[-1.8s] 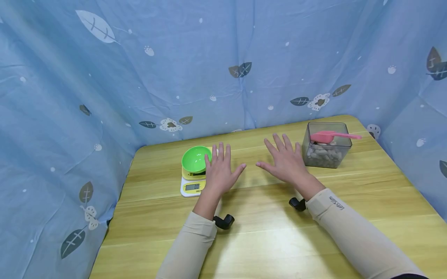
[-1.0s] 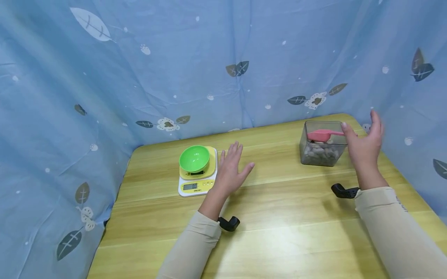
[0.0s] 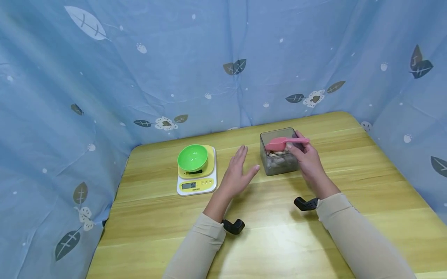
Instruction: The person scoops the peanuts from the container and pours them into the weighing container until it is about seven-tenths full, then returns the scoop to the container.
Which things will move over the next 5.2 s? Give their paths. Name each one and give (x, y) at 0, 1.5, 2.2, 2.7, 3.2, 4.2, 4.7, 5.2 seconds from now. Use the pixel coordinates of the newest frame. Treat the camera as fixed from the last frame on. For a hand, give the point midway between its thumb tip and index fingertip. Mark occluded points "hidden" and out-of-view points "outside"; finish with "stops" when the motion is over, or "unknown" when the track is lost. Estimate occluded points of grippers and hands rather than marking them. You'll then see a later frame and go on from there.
clear gray container of peanuts: (281, 153) (255, 158) stops
pink plastic scoop: (281, 143) (255, 151) (260, 149) stops
left hand: (251, 155) (240, 153) stops
right hand: (291, 138) (261, 152) (267, 147) (267, 147) (265, 148) (263, 153) (260, 149) (265, 148)

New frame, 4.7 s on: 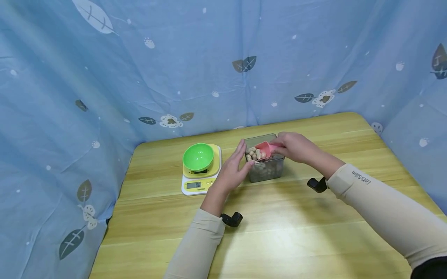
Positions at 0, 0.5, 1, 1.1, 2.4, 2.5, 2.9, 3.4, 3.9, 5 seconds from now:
pink plastic scoop: (267, 149) (270, 148) (273, 147) (274, 147) (216, 148) (216, 149) (211, 148) (215, 145) (250, 133) (265, 148)
left hand: (248, 152) (248, 151) (248, 151) (247, 151) (186, 159) (186, 160) (186, 160) (185, 158) (204, 147) (247, 151)
right hand: (269, 150) (274, 149) (279, 146) (279, 146) (218, 148) (218, 149) (215, 146) (219, 145) (255, 134) (270, 144)

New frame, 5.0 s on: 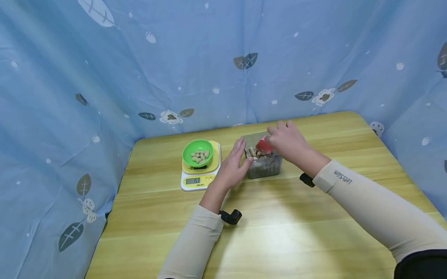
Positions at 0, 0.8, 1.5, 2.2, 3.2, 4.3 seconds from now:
pink plastic scoop: (265, 145) (259, 145) (261, 148) (261, 145) (266, 138) (211, 147)
left hand: (247, 148) (246, 148) (247, 149) (247, 149) (244, 147) (186, 155)
right hand: (270, 141) (260, 144) (263, 149) (265, 144) (272, 136) (214, 145)

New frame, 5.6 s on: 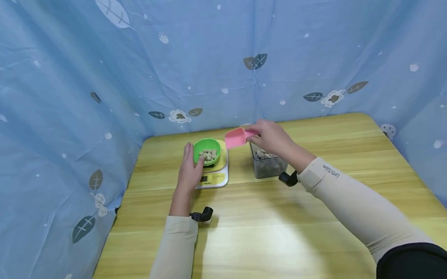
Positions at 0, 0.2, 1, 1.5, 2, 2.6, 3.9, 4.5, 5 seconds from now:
pink plastic scoop: (238, 137) (257, 132) (275, 148) (273, 151) (271, 149) (276, 143) (246, 130) (224, 140) (221, 141)
left hand: (195, 149) (202, 145) (256, 148) (255, 147) (255, 148) (255, 148) (207, 145) (193, 153) (192, 154)
right hand: (243, 136) (263, 132) (278, 144) (277, 153) (274, 149) (281, 142) (253, 129) (227, 138) (222, 142)

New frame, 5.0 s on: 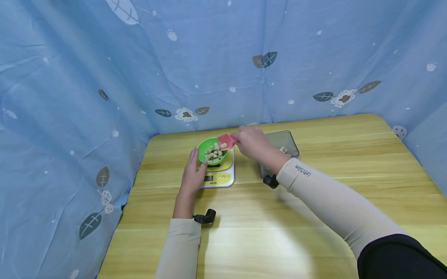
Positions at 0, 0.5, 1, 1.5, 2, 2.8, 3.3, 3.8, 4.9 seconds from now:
pink plastic scoop: (228, 141) (231, 138) (264, 130) (286, 139) (279, 146) (277, 149) (274, 148) (277, 146) (283, 141)
right hand: (229, 141) (233, 137) (269, 130) (291, 138) (282, 144) (279, 152) (275, 150) (281, 146) (290, 141)

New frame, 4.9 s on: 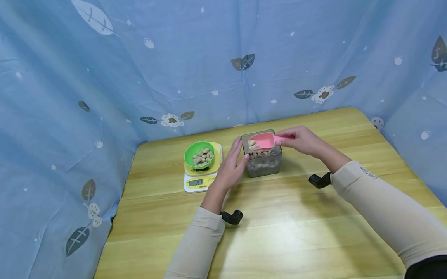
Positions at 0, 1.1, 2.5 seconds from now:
pink plastic scoop: (266, 140) (206, 140) (250, 131)
left hand: (243, 146) (186, 158) (217, 145)
right hand: (273, 139) (210, 140) (260, 131)

